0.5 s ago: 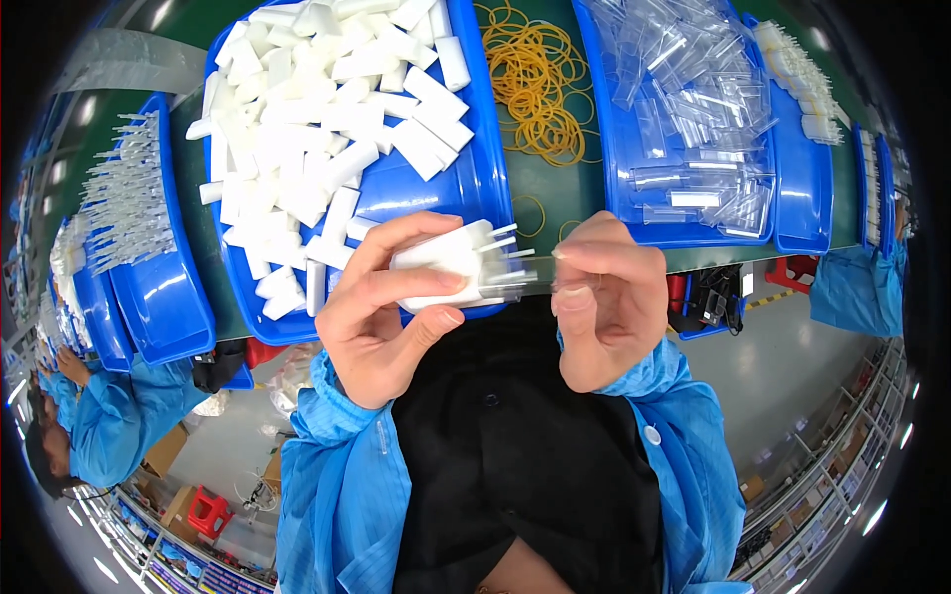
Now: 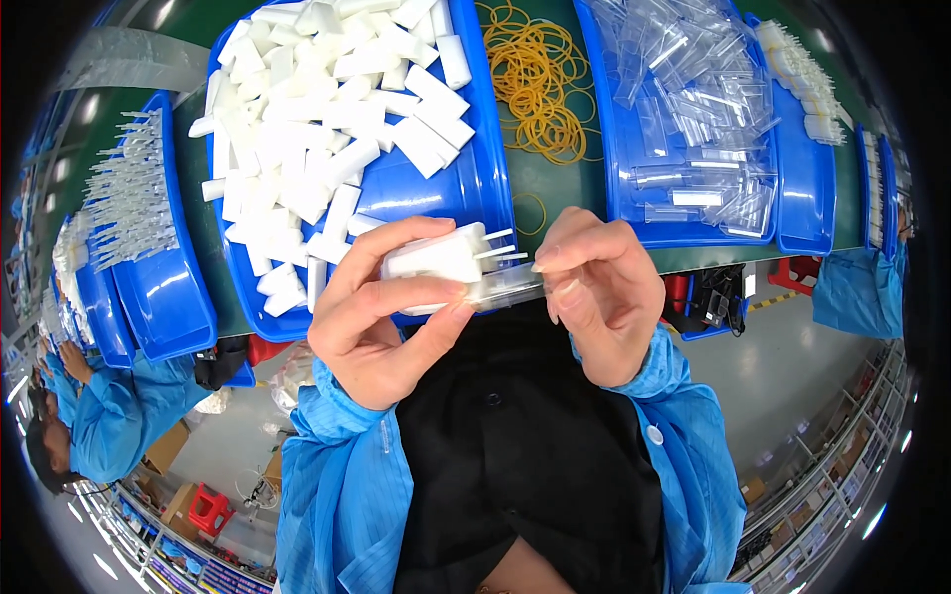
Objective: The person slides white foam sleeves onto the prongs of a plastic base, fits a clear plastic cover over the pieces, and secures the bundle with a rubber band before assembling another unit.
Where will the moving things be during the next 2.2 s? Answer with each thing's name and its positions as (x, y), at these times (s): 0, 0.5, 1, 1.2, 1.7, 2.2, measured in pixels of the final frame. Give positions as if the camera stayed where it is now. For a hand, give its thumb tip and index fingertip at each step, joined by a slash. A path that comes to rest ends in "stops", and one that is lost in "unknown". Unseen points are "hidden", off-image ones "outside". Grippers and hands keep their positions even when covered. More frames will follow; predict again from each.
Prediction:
bundle of white pronged pieces: (441, 269) (464, 268) (465, 275) (467, 279) (481, 286) (462, 263)
clear plastic cover: (511, 282) (534, 267) (542, 274) (532, 283) hidden hidden
left hand: (468, 308)/(457, 288) (454, 331)/(423, 227) (440, 336)/(424, 230) (443, 344)/(430, 236) (459, 349)/(453, 245) (413, 307)/(404, 218)
right hand: (552, 293)/(551, 258) (551, 276)/(551, 245) (574, 281)/(565, 244) (552, 318)/(554, 270) (532, 320)/(541, 284) (603, 270)/(628, 230)

